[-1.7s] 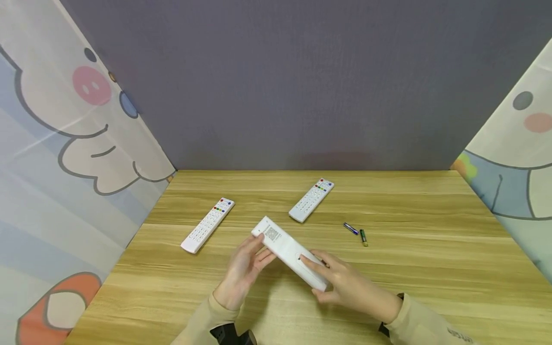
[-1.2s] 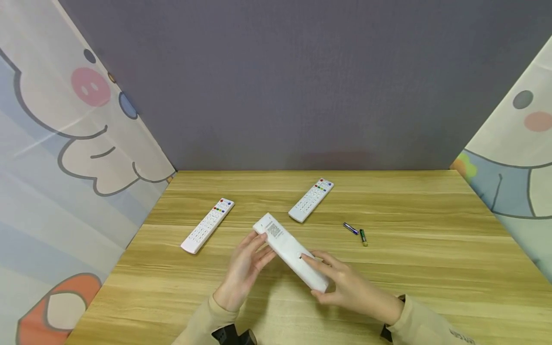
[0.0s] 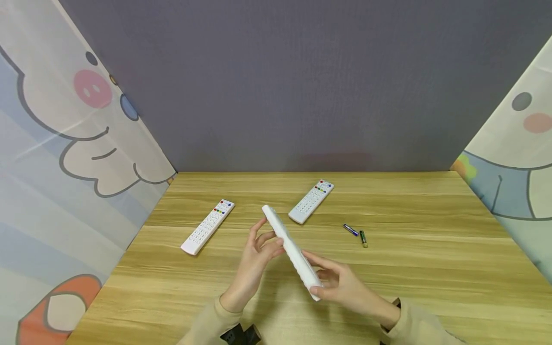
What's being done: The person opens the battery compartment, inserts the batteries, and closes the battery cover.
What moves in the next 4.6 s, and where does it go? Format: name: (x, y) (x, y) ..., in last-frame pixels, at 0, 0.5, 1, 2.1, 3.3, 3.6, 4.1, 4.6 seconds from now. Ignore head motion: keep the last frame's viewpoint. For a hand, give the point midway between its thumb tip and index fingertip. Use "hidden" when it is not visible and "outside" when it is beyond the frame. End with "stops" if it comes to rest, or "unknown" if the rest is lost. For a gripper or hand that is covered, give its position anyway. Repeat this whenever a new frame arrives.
white remote control: (292, 251) (289, 251) (284, 249) (246, 226) (238, 222) (237, 223) stops
left hand: (272, 232) (273, 231) (272, 230) (250, 215) (245, 217) stops
right hand: (306, 276) (303, 278) (312, 280) (366, 261) (381, 254) stops

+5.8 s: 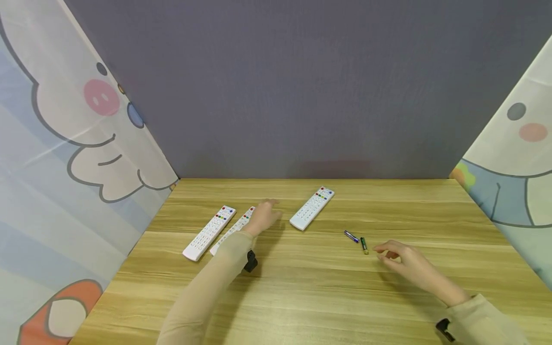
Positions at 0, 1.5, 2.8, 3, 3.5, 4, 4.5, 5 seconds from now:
left hand: (279, 209) (314, 214) (317, 213) (316, 210) (312, 207) (314, 212) (315, 219) (317, 227)
right hand: (381, 259) (380, 260) (377, 259) (376, 259) (373, 261) (366, 263) (359, 266) (350, 259)

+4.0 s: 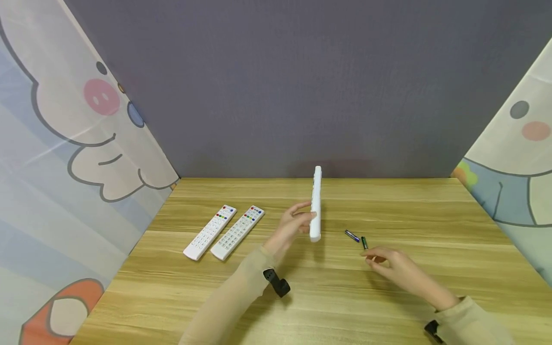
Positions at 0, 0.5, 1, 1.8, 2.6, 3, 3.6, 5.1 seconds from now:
white remote control: (316, 202) (316, 208) (317, 214) (309, 218) (307, 221) (308, 223) (309, 228) (312, 236)
left hand: (314, 211) (315, 219) (317, 227) (312, 233) (311, 235) (311, 235) (296, 226) (285, 224)
right hand: (367, 263) (360, 265) (351, 259) (338, 257) (330, 256) (330, 256) (334, 258) (342, 271)

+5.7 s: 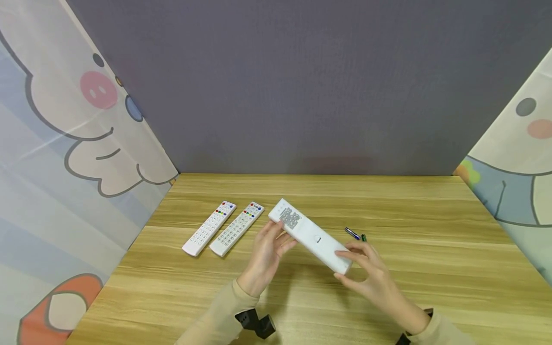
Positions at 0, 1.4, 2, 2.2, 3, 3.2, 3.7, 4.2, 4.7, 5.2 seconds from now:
right hand: (339, 272) (327, 270) (322, 263) (320, 263) (319, 264) (319, 265) (320, 265) (324, 265) (327, 262) (333, 255)

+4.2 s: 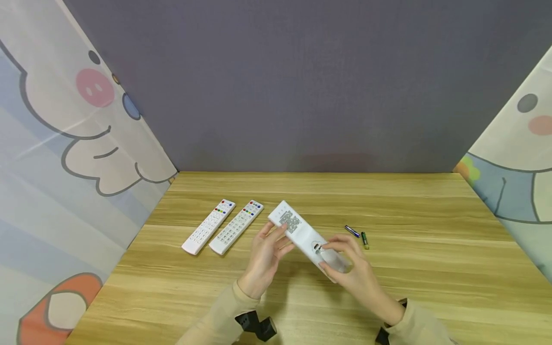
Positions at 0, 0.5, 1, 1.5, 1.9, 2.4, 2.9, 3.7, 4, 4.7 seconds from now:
white remote control: (305, 240) (303, 241) (303, 241) (300, 243) (294, 243) (286, 245) stops
white battery cover: (333, 259) (334, 258) (336, 249) (351, 243) (363, 245) (382, 251) (385, 258) (386, 261) (387, 262) (393, 264)
left hand: (285, 225) (283, 225) (282, 226) (276, 228) (270, 229) (261, 231) stops
right hand: (324, 264) (327, 261) (333, 254) (352, 249) (362, 249) (380, 254) (384, 264) (384, 267) (382, 264) (376, 249)

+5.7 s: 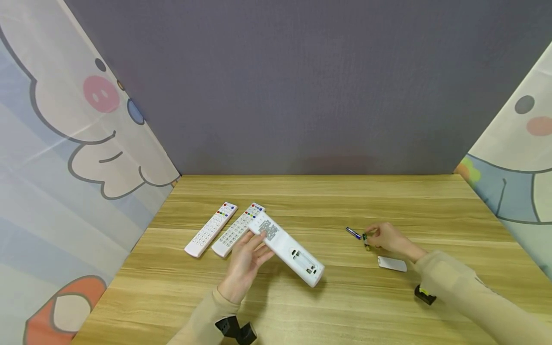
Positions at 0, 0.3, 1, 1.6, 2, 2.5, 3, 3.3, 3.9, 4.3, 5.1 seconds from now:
white remote control: (286, 249) (287, 249) (287, 250) (289, 248) (290, 248) (293, 247) (296, 247) stops
green battery: (366, 241) (365, 241) (368, 240) (363, 233) (355, 235) (343, 242) (331, 250) (327, 252) (323, 257) (322, 257) (318, 254)
left hand: (263, 234) (263, 234) (263, 235) (264, 234) (266, 233) (269, 233) (272, 233) stops
right hand: (369, 242) (367, 243) (370, 242) (365, 235) (359, 239) (345, 248) (331, 256) (330, 260) (329, 265) (328, 269) (324, 268)

